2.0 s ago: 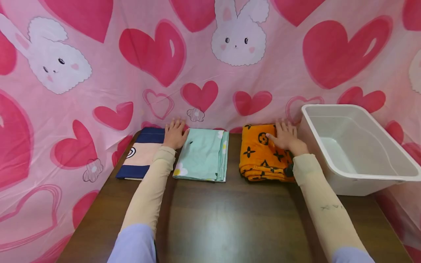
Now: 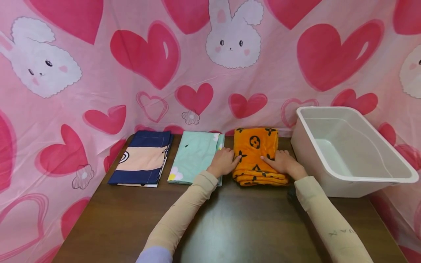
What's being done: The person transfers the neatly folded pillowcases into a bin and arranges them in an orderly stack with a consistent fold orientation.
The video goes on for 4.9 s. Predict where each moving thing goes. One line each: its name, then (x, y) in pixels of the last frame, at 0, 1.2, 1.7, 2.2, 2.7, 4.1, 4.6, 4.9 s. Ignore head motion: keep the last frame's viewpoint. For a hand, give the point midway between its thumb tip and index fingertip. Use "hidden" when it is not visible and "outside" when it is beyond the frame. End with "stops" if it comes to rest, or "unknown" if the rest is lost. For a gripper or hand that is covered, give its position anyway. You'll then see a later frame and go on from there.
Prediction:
orange patterned pillowcase: (258, 156) (256, 157) (256, 158) (256, 159) (256, 160) (254, 163) stops
left hand: (237, 159) (238, 159) (239, 161) (240, 163) (239, 166) (238, 169) stops
right hand: (268, 158) (269, 161) (270, 165) (269, 166) (267, 167) (263, 165) stops

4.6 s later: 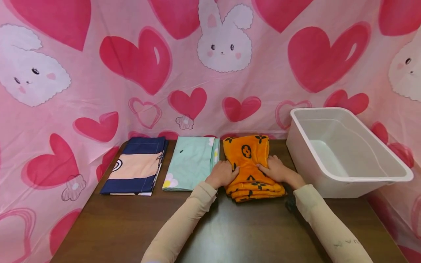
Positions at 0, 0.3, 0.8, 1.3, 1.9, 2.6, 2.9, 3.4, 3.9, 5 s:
orange patterned pillowcase: (250, 167) (250, 167) (250, 164) (252, 161) (252, 160) (253, 158) (254, 158) (256, 157) (258, 156) (266, 151)
left hand: (234, 174) (235, 173) (235, 167) (235, 162) (234, 161) (235, 160) (236, 160) (238, 159) (239, 159) (245, 152)
right hand: (259, 168) (260, 168) (260, 163) (263, 161) (264, 160) (265, 156) (266, 155) (269, 156) (270, 152) (278, 145)

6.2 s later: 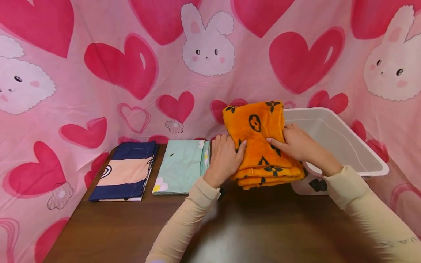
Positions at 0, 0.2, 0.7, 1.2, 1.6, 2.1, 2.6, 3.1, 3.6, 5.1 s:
orange patterned pillowcase: (259, 144) (260, 142) (265, 138) (268, 137) (272, 135) (278, 131) (284, 129) (292, 127) (300, 126) (322, 131)
left hand: (241, 145) (242, 142) (245, 139) (249, 137) (252, 135) (257, 133) (261, 133) (269, 132) (278, 131) (303, 135)
right hand: (271, 140) (273, 137) (278, 134) (281, 131) (286, 130) (296, 128) (303, 126) (311, 124) (321, 124) (340, 120)

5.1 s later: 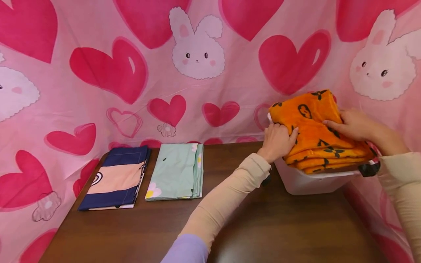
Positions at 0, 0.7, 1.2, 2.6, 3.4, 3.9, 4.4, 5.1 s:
orange patterned pillowcase: (312, 132) (318, 134) (319, 135) (316, 143) (316, 144) (311, 157) stops
left hand: (293, 136) (299, 139) (304, 140) (302, 139) (301, 139) (297, 137) (282, 137) (241, 153)
right hand: (330, 120) (340, 123) (341, 124) (331, 135) (329, 138) (326, 136) (318, 139) (292, 142)

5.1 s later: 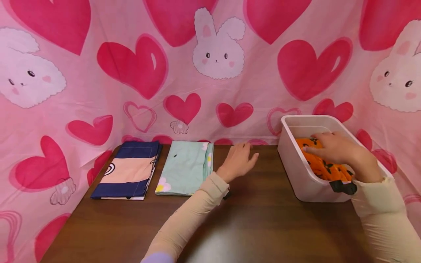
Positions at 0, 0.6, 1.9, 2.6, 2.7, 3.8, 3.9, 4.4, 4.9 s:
left hand: (255, 153) (218, 164) (167, 169) (165, 167) (164, 166) (167, 166) (167, 167) (168, 169) (169, 169)
right hand: (307, 145) (258, 162) (208, 171) (203, 168) stops

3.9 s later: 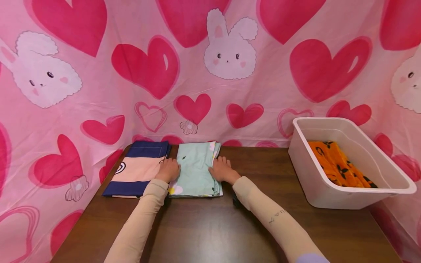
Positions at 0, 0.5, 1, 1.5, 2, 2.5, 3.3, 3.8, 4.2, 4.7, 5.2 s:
mint green floral pillowcase: (195, 169) (196, 170) (197, 171) (198, 172) (203, 173) (207, 175) (212, 176) (213, 177) (216, 177) (219, 177) (223, 176)
left hand: (176, 167) (177, 169) (178, 170) (179, 170) (182, 172) (186, 172) (191, 171) (193, 171) (195, 171) (198, 171) (202, 171)
right hand: (211, 169) (213, 169) (214, 170) (216, 171) (219, 170) (223, 171) (228, 172) (230, 172) (233, 173) (237, 171) (240, 171)

